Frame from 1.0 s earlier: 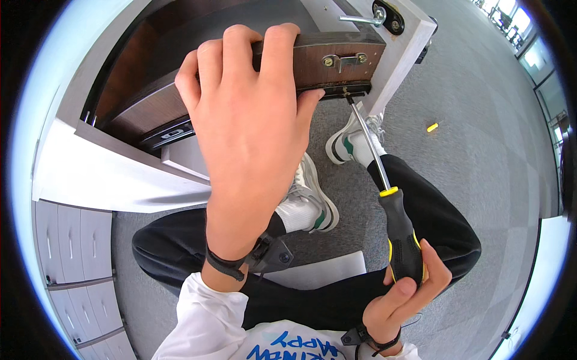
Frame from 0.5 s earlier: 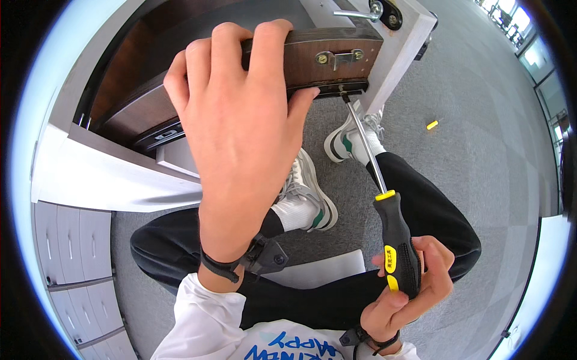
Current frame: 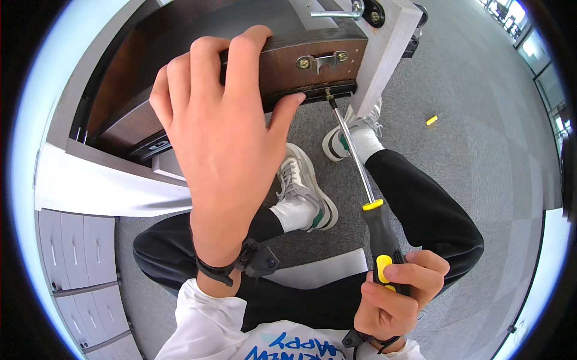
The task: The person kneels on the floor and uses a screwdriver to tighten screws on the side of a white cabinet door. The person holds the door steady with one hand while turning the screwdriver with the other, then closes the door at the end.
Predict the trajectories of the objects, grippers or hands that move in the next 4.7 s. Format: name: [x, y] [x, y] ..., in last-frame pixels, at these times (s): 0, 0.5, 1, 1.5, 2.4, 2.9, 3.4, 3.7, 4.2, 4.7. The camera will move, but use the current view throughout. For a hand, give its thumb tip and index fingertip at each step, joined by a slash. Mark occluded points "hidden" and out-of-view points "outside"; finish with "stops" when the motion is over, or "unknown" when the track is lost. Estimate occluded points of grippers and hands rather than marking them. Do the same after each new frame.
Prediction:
black and yellow screwdriver: [376, 214] [410, 219] [409, 211] [412, 211] [399, 224] [408, 270] [397, 303] [389, 264] [393, 245] [386, 238]
left hand: [283, 94]/[262, 37] [322, 124]/[335, 109] [309, 106]/[321, 81] [310, 111]/[320, 98] [299, 93]/[298, 84] unknown
right hand: [365, 278]/[364, 291] [396, 276]/[410, 284] [399, 265]/[415, 270] [402, 260]/[416, 265] [377, 273]/[391, 274] [372, 313]/[365, 322] [359, 331]/[365, 340] [369, 300]/[378, 305] [379, 280]/[390, 280] [375, 275]/[386, 276]

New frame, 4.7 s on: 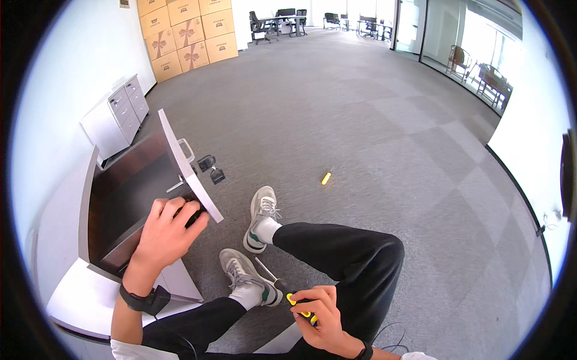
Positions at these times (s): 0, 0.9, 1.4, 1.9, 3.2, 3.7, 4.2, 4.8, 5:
black and yellow screwdriver: [280, 284] [286, 286] [280, 290] [294, 266] [257, 186] [256, 308] [172, 280] [190, 252] [192, 260]
white cabinet with open drawer: [104, 229] [104, 229] [104, 229] [104, 229] [105, 240] [111, 221] [106, 207] [118, 193] [118, 193]
left hand: [193, 227]/[196, 220] [207, 232]/[202, 229] [215, 279]/[214, 275] [222, 291]/[214, 284] [62, 299]/[65, 290] [53, 252]/[56, 243] [55, 265]/[63, 268] [88, 222]/[87, 229] [84, 225]/[84, 232]
right hand: [295, 314]/[293, 309] [304, 312]/[304, 306] [297, 300]/[302, 279] [284, 269]/[283, 262] [248, 187]/[239, 185] [249, 311]/[226, 293] [164, 280]/[142, 270] [181, 256]/[165, 247] [185, 267]/[168, 259]

